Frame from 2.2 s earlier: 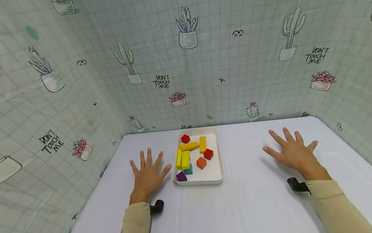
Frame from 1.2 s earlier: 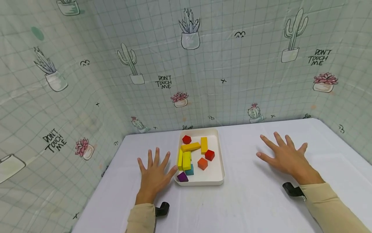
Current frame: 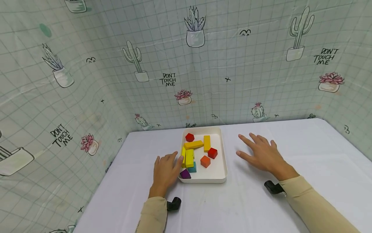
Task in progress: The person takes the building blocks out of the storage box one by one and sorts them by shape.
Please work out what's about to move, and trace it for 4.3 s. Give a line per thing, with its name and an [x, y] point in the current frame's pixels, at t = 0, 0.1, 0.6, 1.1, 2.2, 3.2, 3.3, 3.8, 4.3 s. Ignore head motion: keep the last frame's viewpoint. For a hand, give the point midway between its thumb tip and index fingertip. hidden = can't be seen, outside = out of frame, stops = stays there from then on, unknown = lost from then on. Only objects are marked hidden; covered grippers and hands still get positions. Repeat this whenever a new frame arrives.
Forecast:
lemon-yellow rectangular block: [189, 158] [189, 158] [189, 158] [189, 158] [189, 158] [190, 159] [190, 158] [196, 153] [200, 151]
right hand: [239, 143] [238, 143] [229, 142] [219, 140] [193, 151] [190, 153] [190, 153] [196, 147] [202, 144]

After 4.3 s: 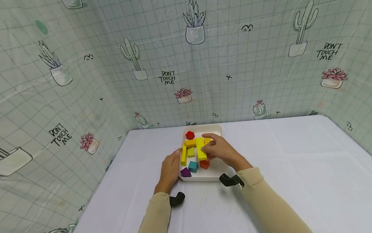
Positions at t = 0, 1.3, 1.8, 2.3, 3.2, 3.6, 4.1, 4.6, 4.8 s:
lemon-yellow rectangular block: [201, 149] [229, 143] [235, 145] [236, 146] [233, 144] stops
right hand: [203, 142] [233, 137] [238, 140] [240, 140] [237, 140] [238, 141] [240, 140] [240, 138] [238, 138]

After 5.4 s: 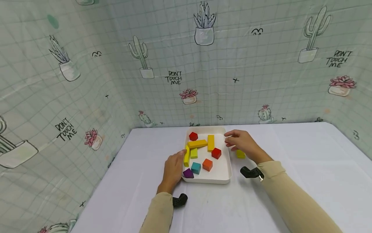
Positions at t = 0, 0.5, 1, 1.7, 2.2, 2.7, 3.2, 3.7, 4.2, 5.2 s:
right hand: [226, 137] [213, 136] [206, 139] [204, 141] [202, 140] [201, 139] [200, 139] [199, 139] [196, 138] [195, 138]

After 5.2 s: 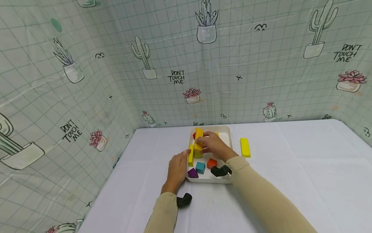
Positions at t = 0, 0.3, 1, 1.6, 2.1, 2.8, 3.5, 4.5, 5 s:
orange-yellow rectangular block: [199, 139] [201, 139] [210, 137] [219, 141] [233, 140] [244, 141] [251, 142] [259, 144] [258, 146]
right hand: [199, 138] [201, 138] [212, 133] [222, 136] [237, 135] [248, 135] [254, 137] [261, 138] [259, 140]

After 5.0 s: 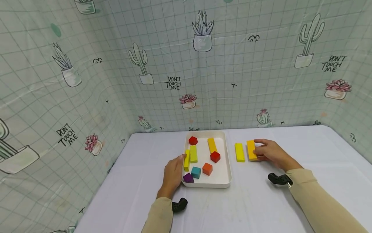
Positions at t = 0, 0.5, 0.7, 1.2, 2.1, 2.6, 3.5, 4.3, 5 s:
right hand: [253, 145] [250, 146] [249, 147] [249, 148] [247, 142] [237, 140] [213, 137] [210, 143] [209, 145]

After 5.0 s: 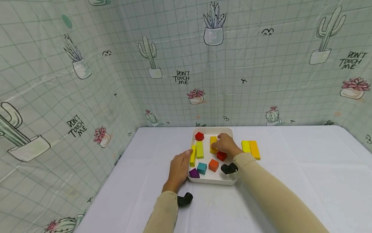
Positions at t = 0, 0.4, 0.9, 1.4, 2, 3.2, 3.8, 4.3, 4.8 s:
orange-yellow rectangular block: [213, 144] [213, 145] [211, 142] [211, 141] [213, 139] [218, 139] [222, 139] [228, 138] [236, 140]
right hand: [216, 142] [215, 142] [213, 147] [215, 145] [214, 138] [220, 134] [224, 133] [232, 133] [239, 134]

